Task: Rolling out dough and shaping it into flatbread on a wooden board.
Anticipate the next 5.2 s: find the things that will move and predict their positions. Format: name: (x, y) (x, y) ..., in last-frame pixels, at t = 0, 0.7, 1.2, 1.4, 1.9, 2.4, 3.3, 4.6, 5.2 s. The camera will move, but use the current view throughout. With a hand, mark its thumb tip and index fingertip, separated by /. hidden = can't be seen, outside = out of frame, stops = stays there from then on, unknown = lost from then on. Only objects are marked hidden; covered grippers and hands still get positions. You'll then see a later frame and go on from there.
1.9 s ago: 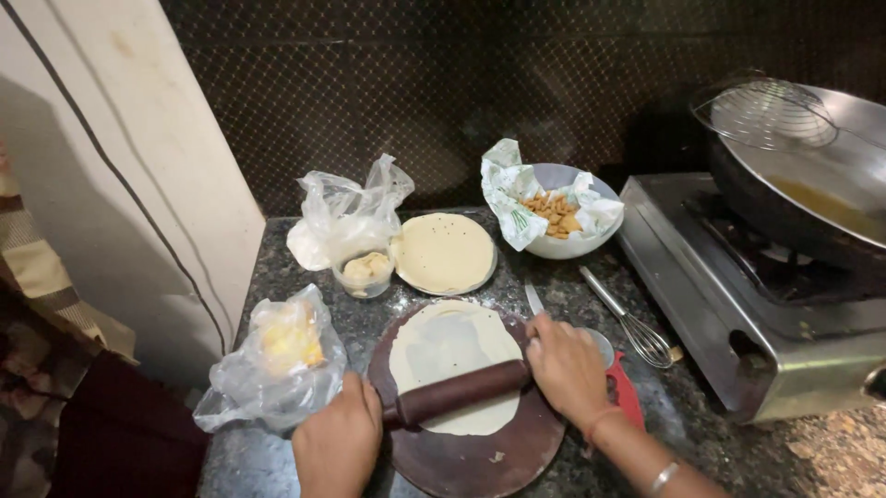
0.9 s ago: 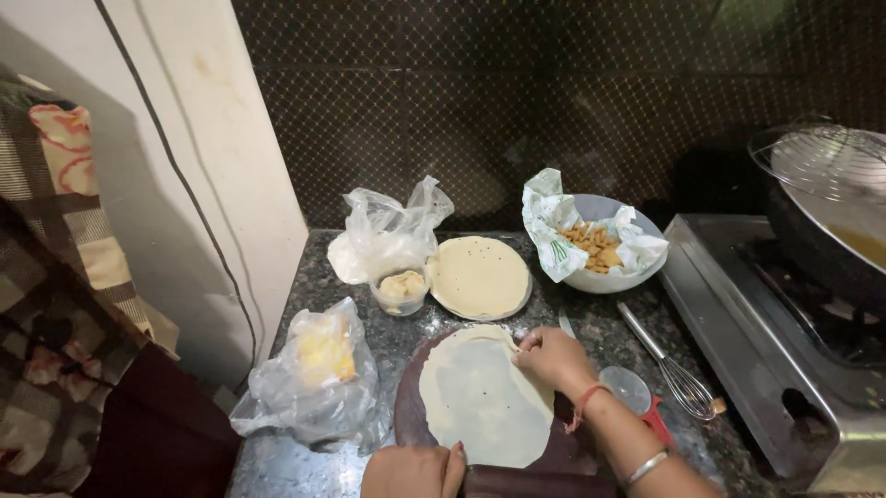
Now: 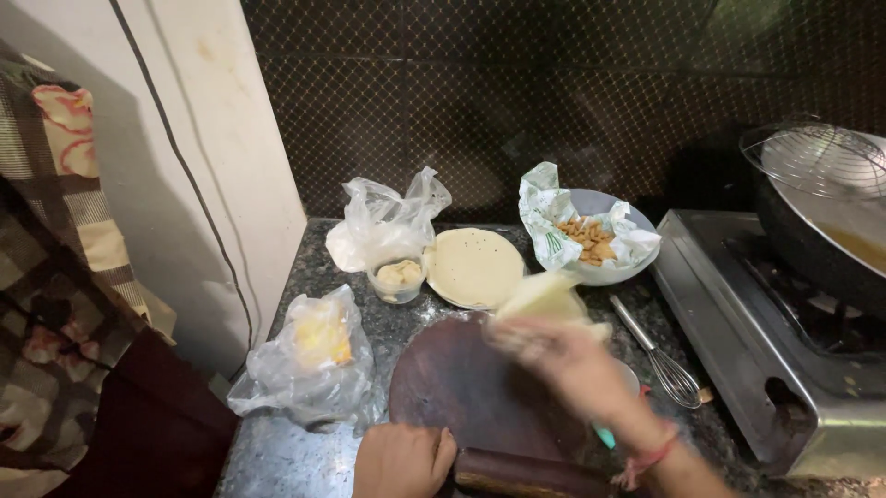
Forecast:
thin rolled dough sheet: (545, 304) (477, 371) (501, 313) (475, 372) (482, 389) (481, 386) (474, 386) (479, 379) (484, 382)
right hand: (538, 351)/(518, 322) (504, 344)/(510, 328) (506, 294)/(491, 286) (546, 363)/(523, 373) (502, 364)/(494, 353) (519, 342)/(518, 328) (472, 383)/(467, 339) (495, 441)/(490, 430) (508, 425)/(496, 415)

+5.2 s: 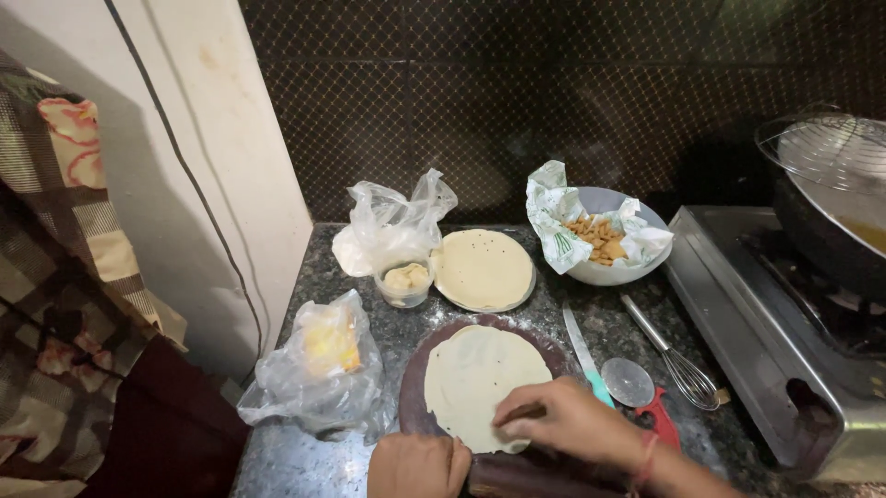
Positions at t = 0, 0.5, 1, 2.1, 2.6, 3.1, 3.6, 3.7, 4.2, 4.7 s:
dark wooden rolling pin: (536, 480) (485, 388) (472, 320) (500, 417) (484, 317) (487, 344) (491, 350) (493, 339) (487, 311) (493, 350)
thin rolled dough sheet: (486, 386) (481, 373) (481, 373) (481, 373) (481, 373) (481, 373) (481, 375) (481, 368) (477, 339) (477, 339)
left hand: (460, 444)/(438, 465) (404, 348)/(389, 351) (411, 263)/(402, 263) (417, 400)/(395, 397) (417, 255)/(405, 254) (410, 305)/(404, 299) (414, 320)/(402, 318) (416, 304)/(403, 305) (416, 259)/(406, 264) (430, 307)/(410, 324)
right hand: (511, 431)/(499, 420) (543, 343)/(547, 334) (520, 267)/(525, 264) (567, 367)/(576, 361) (538, 266)/(550, 281) (551, 307)/(561, 312) (557, 321)/(566, 322) (553, 307)/(562, 309) (544, 272)/(553, 271) (546, 309)/(556, 309)

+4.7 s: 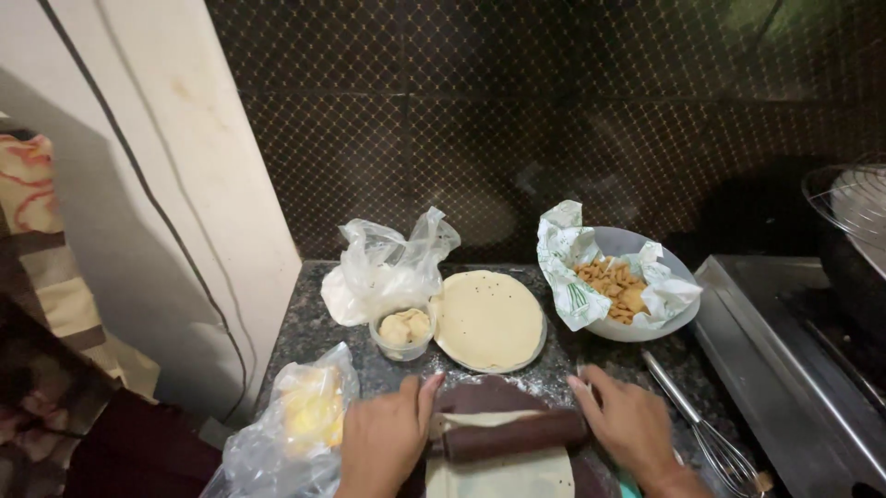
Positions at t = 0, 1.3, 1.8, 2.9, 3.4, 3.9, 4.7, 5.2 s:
dark wooden rolling pin: (511, 436) hidden hidden hidden hidden outside (502, 431) outside
thin rolled dough sheet: (500, 470) (482, 488) (493, 473) (496, 468) (491, 460) (545, 383) (498, 461) (498, 461)
left hand: (436, 383)/(411, 402) outside outside outside outside outside (412, 406)/(395, 434) outside/(395, 444)
right hand: (573, 383)/(583, 380) (498, 476)/(500, 464) (486, 432)/(481, 388) (596, 457)/(572, 460) (523, 436)/(527, 413) (554, 380)/(533, 357) (592, 441)/(590, 426) outside/(604, 455)

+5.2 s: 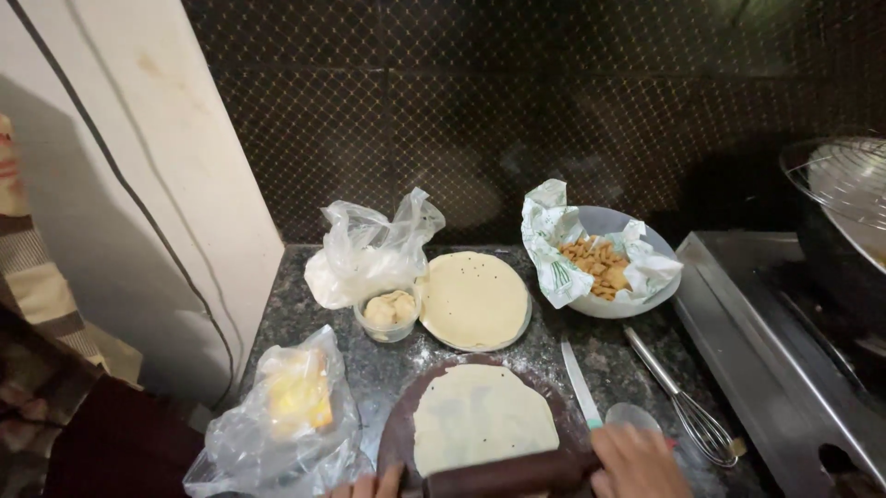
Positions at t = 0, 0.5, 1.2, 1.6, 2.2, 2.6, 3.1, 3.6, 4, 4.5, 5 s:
dark wooden rolling pin: (504, 477) (491, 395) (499, 400) (508, 428) outside outside stops
thin rolled dough sheet: (483, 421) (483, 421) (483, 421) (483, 421) (492, 441) (488, 445) stops
left hand: (427, 475)/(388, 420) (437, 398)/(394, 359) (413, 365)/(398, 347) (434, 401)/(412, 404) (448, 497)/outside outside outside stops
right hand: (595, 467)/(591, 426) (566, 381)/(568, 373) (563, 344)/(573, 345) (578, 379)/(587, 378) (556, 457)/(550, 440) (550, 474)/(548, 460) (544, 454)/(547, 444) (540, 453)/(535, 441) (536, 448)/(539, 443) (537, 432)/(540, 419) (530, 442)/(546, 420)

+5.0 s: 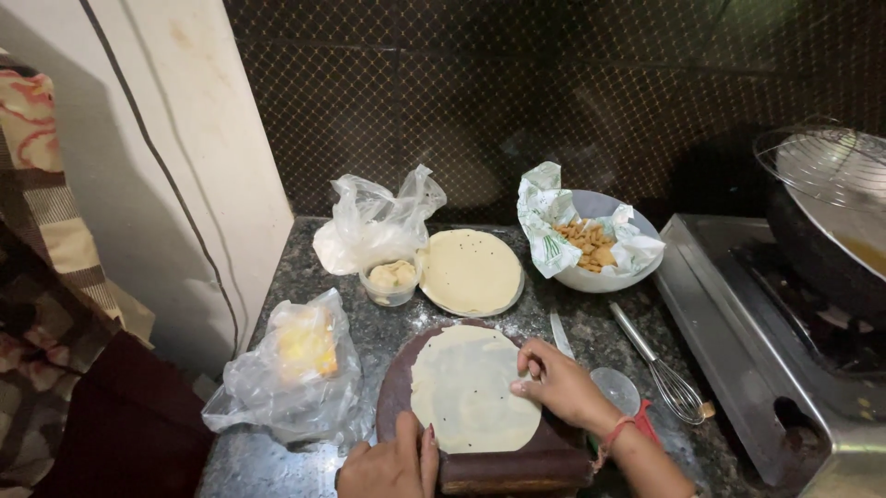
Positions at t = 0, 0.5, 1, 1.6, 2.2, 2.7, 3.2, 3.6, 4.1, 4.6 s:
dark wooden rolling pin: (514, 472) (517, 471) (518, 469) (486, 389) (489, 403) (513, 470) stops
thin rolled dough sheet: (475, 390) (478, 390) (476, 381) (476, 381) (476, 381) (477, 385) (476, 386) (476, 386) (528, 357) (495, 396)
left hand: (429, 434)/(415, 434) (429, 433)/(416, 434) (429, 430)/(414, 431) (399, 360)/(380, 350) (402, 378)/(389, 371) (429, 421)/(413, 411) (432, 423)/(418, 415) (433, 424)/(420, 417) (433, 424)/(420, 412) (449, 432)/(420, 421)
right hand: (516, 391)/(531, 373) (525, 386)/(534, 371) (533, 367)/(543, 364) (542, 337)/(558, 339) (553, 356)/(566, 355) (522, 344)/(526, 330) (493, 346)/(499, 340) (497, 355)/(496, 347) (536, 307)/(518, 298) (584, 397)/(554, 407)

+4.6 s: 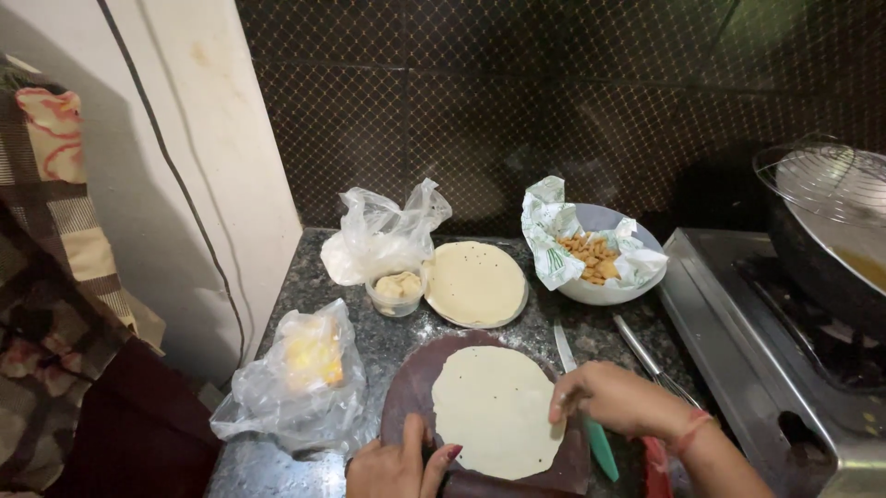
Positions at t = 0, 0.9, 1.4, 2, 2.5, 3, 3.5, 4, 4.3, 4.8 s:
dark wooden rolling pin: (516, 487) (487, 348) (494, 396) (491, 414) (487, 420) (507, 440) (521, 462) (516, 454) (499, 473) (498, 399)
thin rolled dough sheet: (497, 411) (495, 408) (500, 428) (500, 434) (496, 441) (509, 404) (497, 415) (482, 330) (502, 412) (502, 412)
left hand: (451, 446)/(423, 435) (414, 295)/(414, 282) (426, 357)/(397, 353) (425, 386)/(402, 400) (420, 386)/(398, 403) (433, 405)/(413, 410) (442, 432)/(416, 446) (438, 417)/(417, 428) (429, 431)/(414, 439) (434, 332)/(423, 341)
right hand: (585, 412)/(556, 422) (539, 304)/(546, 303) (558, 361)/(563, 351) (530, 416)/(525, 391) (511, 438)/(522, 415) (515, 376)/(519, 368) (515, 380)/(514, 380) (527, 347)/(512, 344) (594, 421)/(572, 421) (570, 364)/(578, 357)

